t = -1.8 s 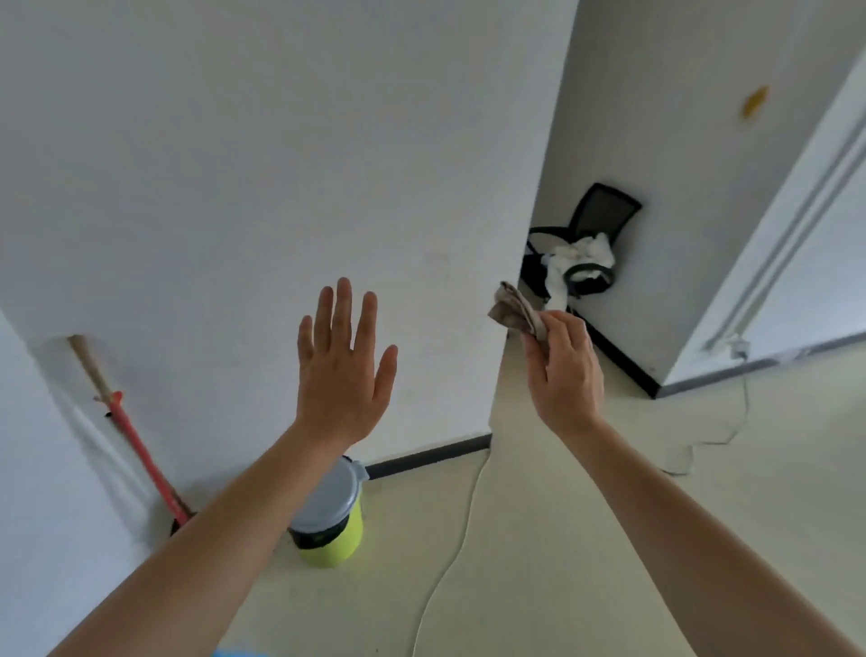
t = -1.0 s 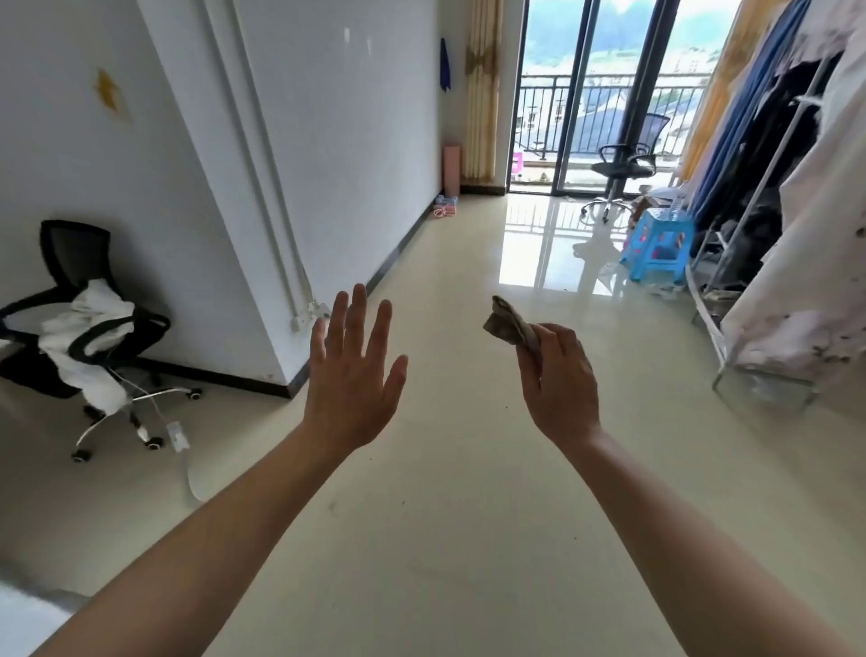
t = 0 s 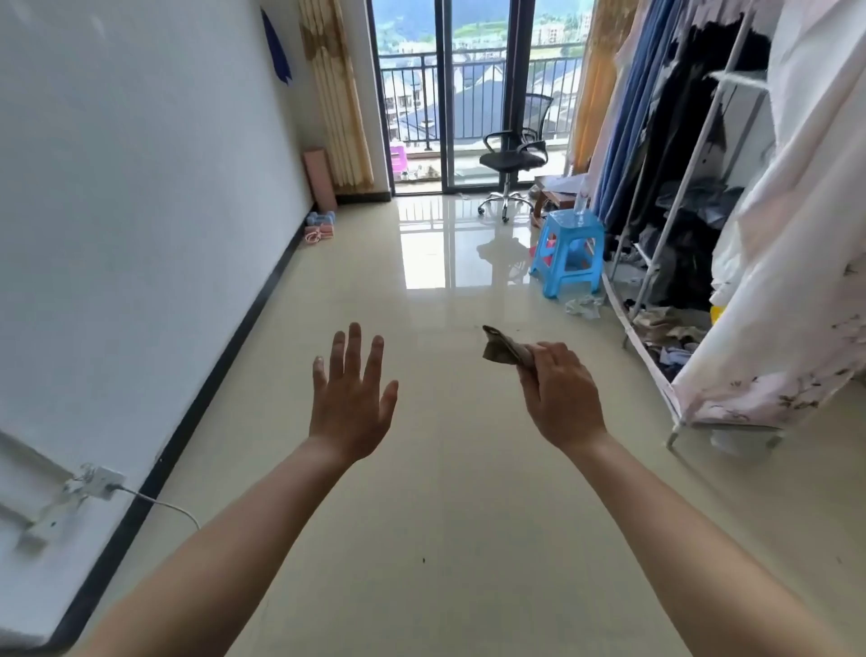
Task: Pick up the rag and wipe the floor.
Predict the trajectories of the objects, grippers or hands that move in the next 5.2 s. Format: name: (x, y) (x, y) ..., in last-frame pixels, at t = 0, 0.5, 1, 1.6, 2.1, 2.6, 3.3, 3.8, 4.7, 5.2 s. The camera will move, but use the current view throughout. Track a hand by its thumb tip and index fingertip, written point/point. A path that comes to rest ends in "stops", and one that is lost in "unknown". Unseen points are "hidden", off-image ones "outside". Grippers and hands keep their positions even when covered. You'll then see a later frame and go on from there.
small grey-white rag: (507, 350) (422, 230) (382, 180) (360, 287) (389, 396) (382, 432) (401, 420) (429, 448) (364, 414) (365, 435)
left hand: (392, 384)/(372, 342) (372, 250)/(353, 228) (348, 193)/(331, 181) (361, 304)/(342, 308) (393, 417)/(379, 423) (388, 464)/(375, 470) (389, 464)/(377, 470) (390, 464)/(379, 470) (365, 473)/(353, 475) (363, 474)/(353, 476)
right hand: (526, 370)/(530, 355) (434, 238)/(434, 231) (393, 183)/(391, 181) (368, 282)/(363, 285) (395, 390)/(393, 392) (390, 434)/(377, 432) (410, 420)/(398, 420) (435, 442)/(424, 449) (371, 418)/(362, 414) (374, 434)/(362, 434)

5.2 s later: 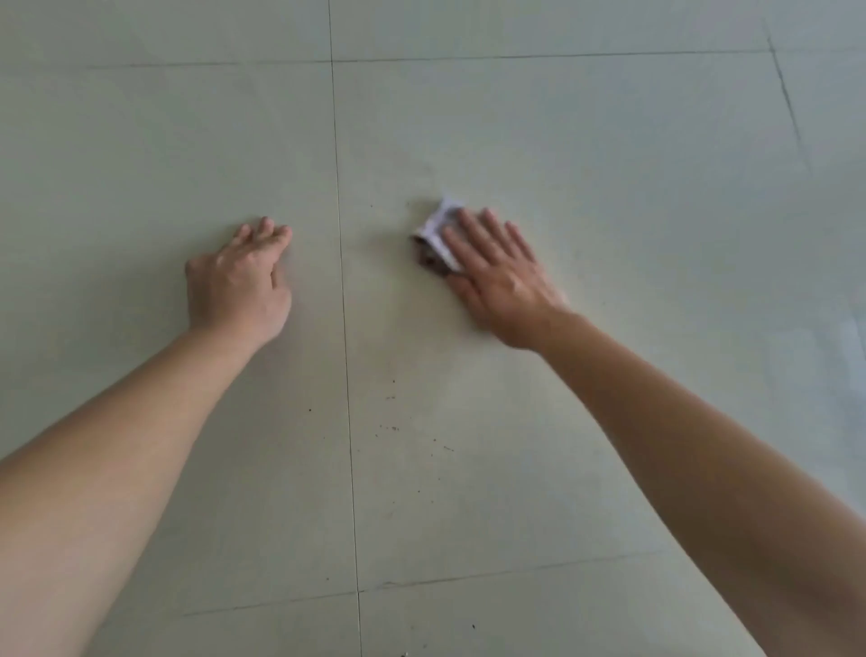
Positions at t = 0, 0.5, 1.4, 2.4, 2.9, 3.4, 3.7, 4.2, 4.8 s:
small grey-white rag: (445, 238) (359, 262) (453, 42) (454, 175) (492, 61) (835, 148) (620, 227) (802, 126) (732, 35)
left hand: (269, 260)/(282, 229) (276, 283)/(282, 238) (288, 255)/(278, 230) (385, 215)/(352, 173) (455, 242)/(408, 184) (460, 233)/(406, 187) (462, 208)/(424, 175) (576, 196)/(550, 150) (575, 200)/(549, 150)
right hand: (455, 272)/(451, 226) (381, 298)/(363, 260) (434, 67)/(456, 41) (462, 210)/(457, 167) (478, 85)/(485, 56) (807, 164)/(844, 153) (622, 266)/(613, 225) (784, 145)/(802, 123) (724, 62)/(731, 33)

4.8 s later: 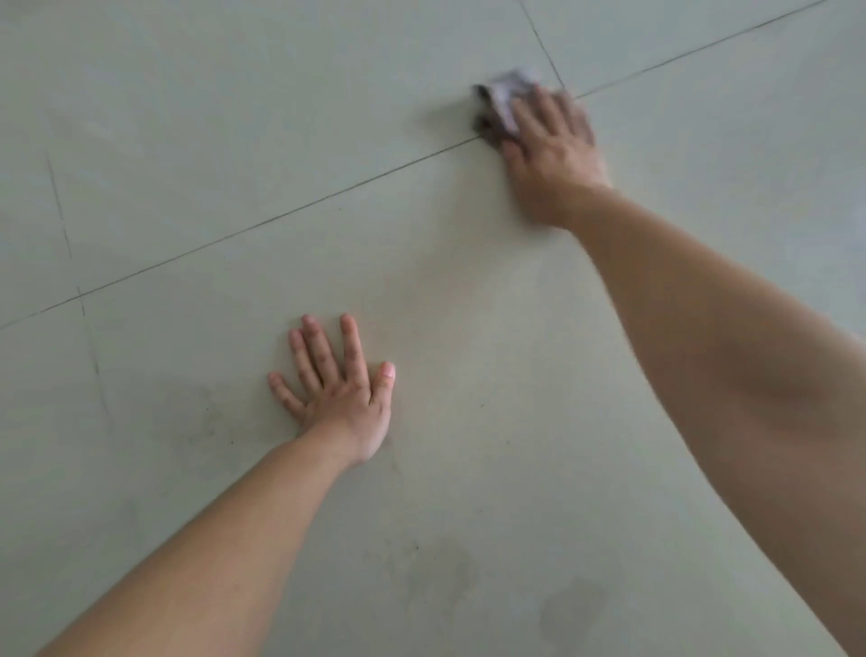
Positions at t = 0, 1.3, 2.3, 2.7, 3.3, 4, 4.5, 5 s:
small grey-white rag: (509, 108) (643, 461) (813, 649) (685, 591) (531, 428) (780, 565) outside outside
left hand: (383, 361)/(338, 314) (326, 524)/(331, 468) (400, 586)/(415, 514) (405, 575)/(417, 516) (382, 496)/(386, 444) (707, 482)/(675, 406) (751, 292)/(726, 216) (675, 314)/(663, 259)
right hand: (508, 144)/(512, 100) (649, 507)/(644, 442) outside/(803, 620) (690, 653)/(682, 580) (549, 474)/(537, 418) outside/(775, 574) outside outside

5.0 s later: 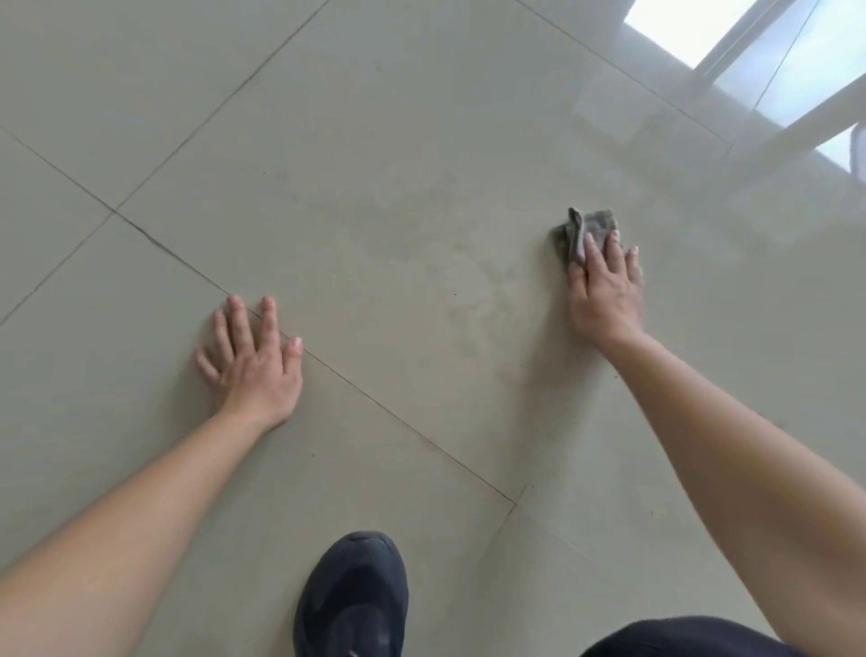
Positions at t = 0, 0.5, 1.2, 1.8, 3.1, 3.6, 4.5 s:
small grey-white rag: (586, 238) (427, 244) (348, 187) (116, 200) (488, 327) (668, 240) (509, 206)
left hand: (291, 337)/(265, 299) (221, 325)/(198, 291) (187, 298)/(139, 271) (191, 298)/(138, 272) (407, 218)/(374, 177) (414, 197)/(381, 159) (422, 197)/(386, 163)
right hand: (572, 266)/(589, 236) (443, 269)/(430, 238) (369, 218)/(353, 184) (157, 217)/(125, 196) (491, 375)/(488, 328) (633, 261)/(669, 241) (503, 247)/(506, 203)

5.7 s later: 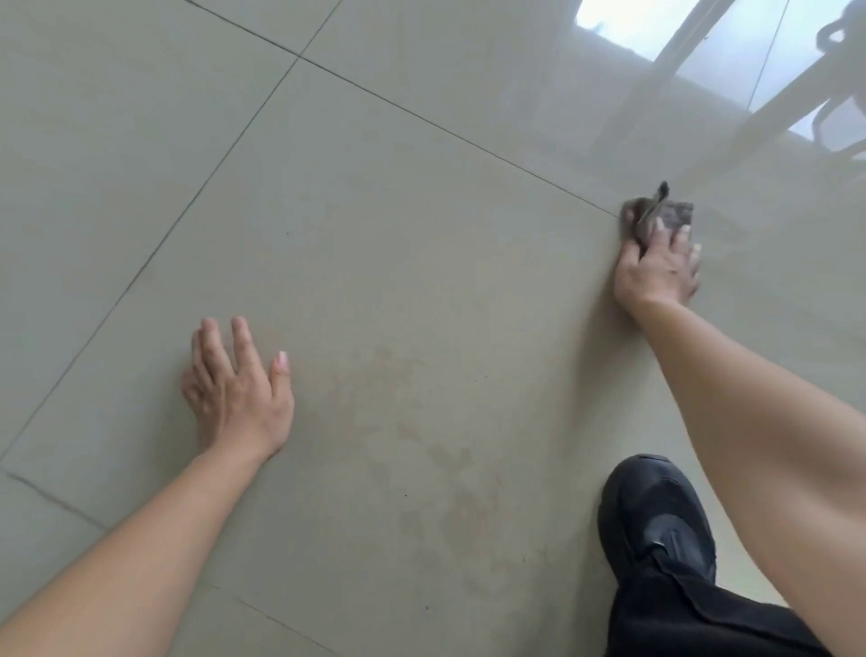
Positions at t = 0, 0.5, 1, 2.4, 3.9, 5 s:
small grey-white rag: (659, 222) (284, 305) (261, 199) (238, 178) (466, 349) (673, 189)
left hand: (278, 357)/(236, 325) (202, 353)/(150, 330) (262, 367)/(136, 327) (266, 365)/(137, 321) (356, 337)/(336, 283) outside
right hand: (631, 244)/(658, 224) (327, 332)/(293, 305) (275, 246)/(258, 202) (272, 217)/(241, 182) (462, 415)/(460, 369) (698, 216)/(676, 178)

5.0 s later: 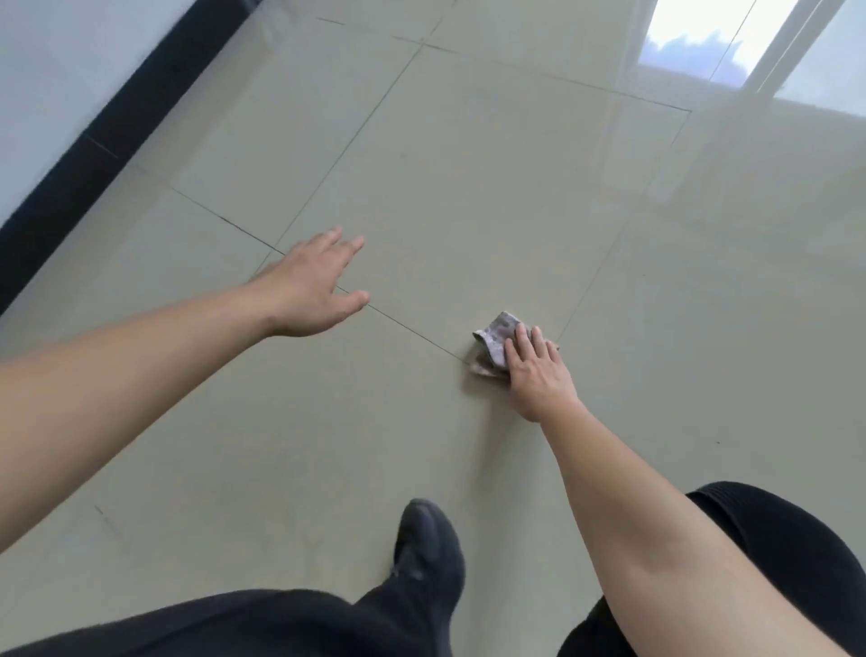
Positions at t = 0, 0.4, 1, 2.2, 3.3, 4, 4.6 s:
small grey-white rag: (503, 344) (512, 323) (503, 230) (480, 264) (452, 154) (309, 187) (460, 128)
left hand: (365, 290)/(356, 231) (401, 313)/(388, 285) (380, 316)/(366, 291) (352, 282)/(323, 271) (340, 281)/(316, 271) (326, 286)/(304, 281) (332, 281)/(312, 280)
right hand: (520, 369)/(512, 333) (518, 356)/(512, 327) (495, 252)/(498, 229) (493, 284)/(483, 266) (449, 181)/(452, 161) (328, 205)/(310, 191) (465, 148)/(461, 134)

